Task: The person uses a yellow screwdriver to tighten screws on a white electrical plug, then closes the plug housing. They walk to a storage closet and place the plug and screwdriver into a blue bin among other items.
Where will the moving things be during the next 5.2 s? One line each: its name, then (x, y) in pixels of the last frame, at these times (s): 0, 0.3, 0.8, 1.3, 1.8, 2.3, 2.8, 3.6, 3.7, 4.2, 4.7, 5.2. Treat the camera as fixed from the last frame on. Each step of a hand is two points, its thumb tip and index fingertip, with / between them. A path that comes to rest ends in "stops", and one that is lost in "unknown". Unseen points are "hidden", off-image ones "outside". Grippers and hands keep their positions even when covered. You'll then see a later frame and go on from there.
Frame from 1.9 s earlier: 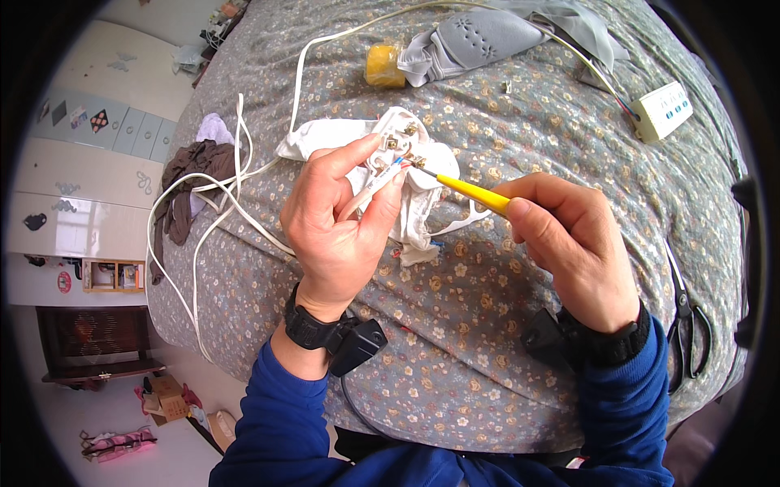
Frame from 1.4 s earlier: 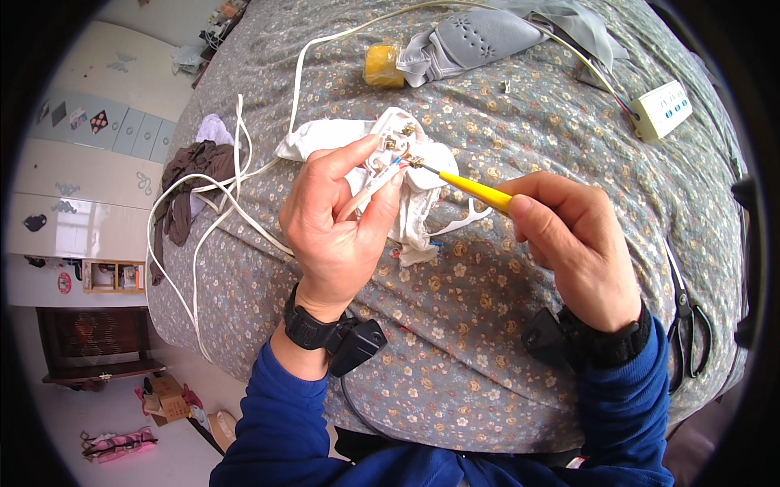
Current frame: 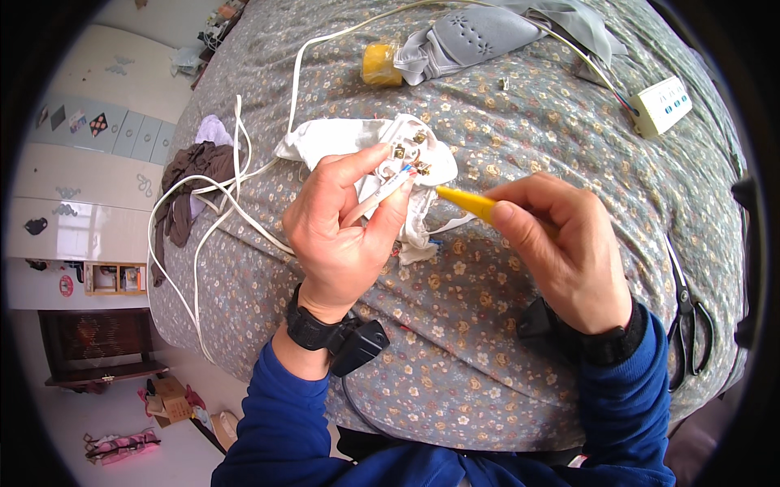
yellow screwdriver: (483, 208) (483, 199) (488, 180) (493, 174) (494, 170) (510, 175) (504, 191) (490, 194) (490, 195) (490, 190) (494, 192) (501, 199)
white plug base with brass terminals: (407, 150) (403, 147) (464, 200) (465, 207) (436, 179) (395, 145) (391, 147) (401, 149) (402, 149) (400, 149) (400, 149) (409, 153)
metal plug pin: (423, 168) (420, 166) (469, 211) (465, 215) (445, 184) (414, 161) (411, 162) (417, 169) stops
left hand: (398, 184)/(375, 148) (397, 187)/(371, 149) (439, 214)/(435, 175) (436, 213)/(438, 197) (443, 219)/(424, 158) (399, 183)/(378, 127) (393, 182)/(375, 125) (395, 183)/(387, 130) (395, 184)/(387, 131) (399, 184)/(386, 130) (397, 183)/(385, 131) (405, 185)/(404, 133)
right hand: (501, 215)/(502, 205) (500, 205)/(494, 195) (449, 255)/(446, 162) (457, 250)/(462, 181) (480, 193)/(480, 147) (505, 198)/(503, 170) (508, 202)/(500, 174) (499, 209)/(502, 202) (502, 212)/(509, 207) (505, 202)/(505, 195) (506, 203)/(503, 184) (504, 217)/(506, 189)

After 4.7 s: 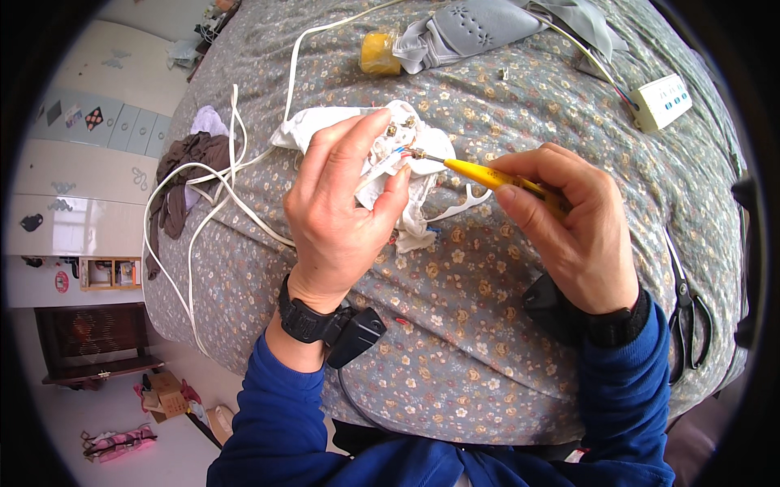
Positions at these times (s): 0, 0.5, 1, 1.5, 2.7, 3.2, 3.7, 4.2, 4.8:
yellow screwdriver: (495, 179) (502, 186) (502, 188) (504, 187) (521, 177) (536, 197) (535, 186) (542, 183) (540, 183)
white plug base with brass terminals: (400, 135) (409, 140) (415, 144) (421, 148) (454, 177) (469, 198) (469, 194) (472, 183) (462, 190)
metal plug pin: (418, 153) (422, 157) (428, 161) (433, 166) (460, 189) (471, 207) (472, 197) (481, 194) (469, 201)
left hand: (396, 170)/(385, 117) (404, 172)/(404, 118) unknown
right hand: (507, 190)/(504, 172) (505, 205)/(507, 176) (502, 202)/(508, 187) (514, 198)/(515, 180) (504, 206)/(497, 153) (477, 238)/(462, 169) (481, 227)/(456, 163) (488, 211)/(461, 144) (478, 219)/(460, 148)

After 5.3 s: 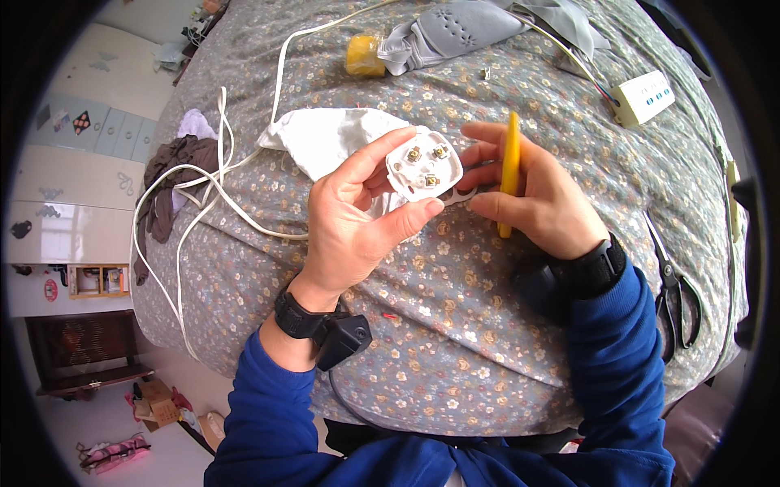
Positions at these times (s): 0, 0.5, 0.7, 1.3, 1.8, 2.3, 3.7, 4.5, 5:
yellow screwdriver: (509, 173) (488, 161) (489, 162) (482, 169) (481, 175) (523, 134) (492, 114) stops
white plug base with brass terminals: (423, 166) (388, 141) (388, 141) (392, 143) (394, 142) (392, 145) (459, 212) (519, 125) (500, 131)
white plug cover: (423, 146) (423, 146) (423, 146) (423, 146) (423, 146) (423, 146) (423, 146) (423, 146) (406, 142)
metal plug pin: (430, 180) (402, 153) (402, 154) (404, 156) (405, 155) (401, 156) (460, 224) (518, 133) (496, 140)
left hand: (441, 208)/(415, 130) (402, 175)/(371, 110) (401, 176)/(372, 110) (404, 175)/(379, 110) (402, 176)/(383, 112) (411, 181)/(381, 108) (447, 261)/(436, 212) (405, 175)/(402, 156) (413, 162)/(396, 117)
right hand: (473, 195)/(461, 141) (502, 169)/(511, 158) (505, 176)/(514, 168) (500, 188)/(507, 176) (498, 183)/(478, 164) (518, 140)/(521, 102) (467, 262)/(460, 179) (518, 157)/(514, 93) (504, 161)/(488, 97)

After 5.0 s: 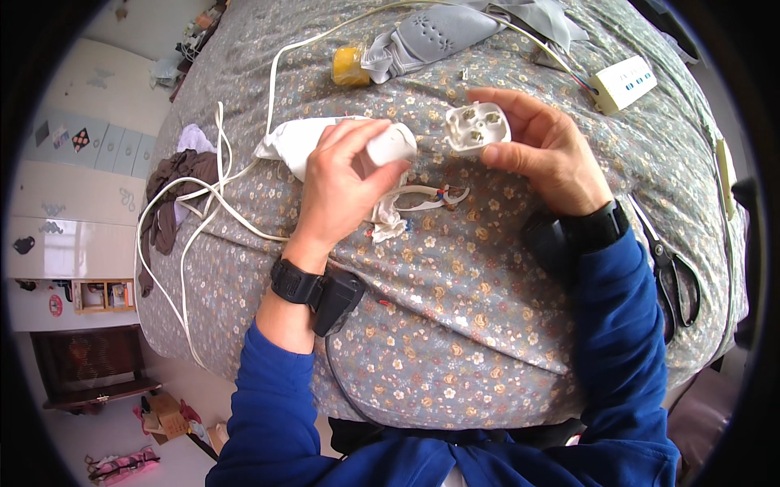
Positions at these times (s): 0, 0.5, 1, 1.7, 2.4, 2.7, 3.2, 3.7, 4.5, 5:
white plug base with brass terminals: (478, 128) (445, 172) (446, 176) (447, 176) (430, 197) (428, 203) (425, 211) (426, 208) (439, 197) (444, 213)
white plug cover: (391, 145) (375, 147) (360, 160) (368, 155) (361, 156) stops
metal plug pin: (474, 136) (449, 186) (450, 191) (450, 193) (434, 215) (432, 222) (423, 233) (429, 226) (447, 210) (448, 210)
left hand: (400, 164)/(382, 122) (367, 186)/(357, 110) (320, 190)/(358, 122) (374, 168)/(363, 122) (404, 213)/(392, 164) (399, 218)/(391, 168) (385, 214)/(384, 179) (389, 208)/(391, 170) (382, 225)/(382, 170) (413, 239)/(424, 214)
right hand: (481, 155)/(465, 97) (455, 208)/(432, 126) (458, 219)/(431, 130) (460, 228)/(438, 130) (442, 260)/(430, 153) (439, 263)/(426, 158) (439, 263)/(424, 177) (436, 278)/(423, 165) (453, 243)/(428, 155) (463, 199)/(418, 192)

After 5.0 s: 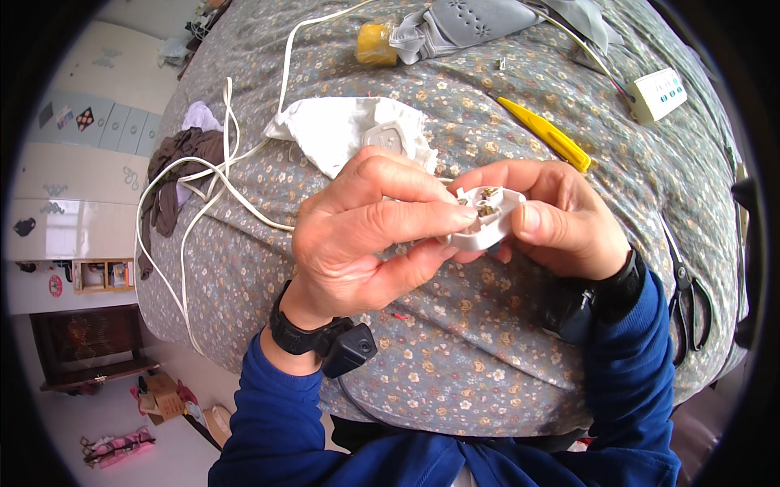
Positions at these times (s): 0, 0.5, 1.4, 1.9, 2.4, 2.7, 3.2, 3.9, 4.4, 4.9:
white plug base with brass terminals: (484, 215) (466, 207) (475, 201) (479, 200) (480, 192) (525, 125) (522, 114) (500, 144) (485, 161) (473, 179)
metal plug pin: (486, 212) (465, 232) hidden hidden hidden (454, 214) (454, 205) (440, 197) (426, 180) (438, 191)
left hand: (445, 241)/(464, 217) (435, 208)/(447, 178) (445, 229)/(470, 204) (422, 226)/(455, 212) (422, 219)/(460, 207) (392, 163)/(391, 135) (441, 214)/(446, 192) (438, 207)/(436, 189) (412, 196)/(386, 134) (425, 210)/(406, 142)
right hand: (514, 205)/(451, 188) (493, 165)/(468, 243) (504, 231)/(457, 148) (493, 250)/(466, 136) (498, 233)/(467, 137) (545, 153)/(518, 75) (548, 139)/(530, 75) (514, 191)/(505, 91) (493, 211)/(488, 109) (483, 225)/(472, 128)

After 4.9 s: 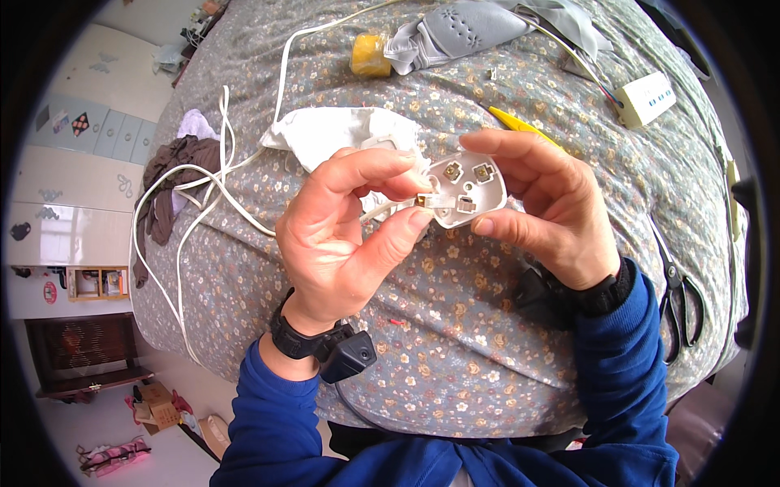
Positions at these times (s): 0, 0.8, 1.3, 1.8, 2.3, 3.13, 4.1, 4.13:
metal plug pin: (433, 201) (435, 216) (443, 213) (462, 215) (462, 212) (460, 213) (468, 209) (470, 207)
left hand: (420, 218)/(402, 154) (433, 223)/(432, 197) (423, 219)/(431, 196) (432, 226)/(458, 220) (437, 218)/(444, 204) (437, 224)/(439, 212) (463, 247)/(442, 187) (464, 249)/(434, 182)

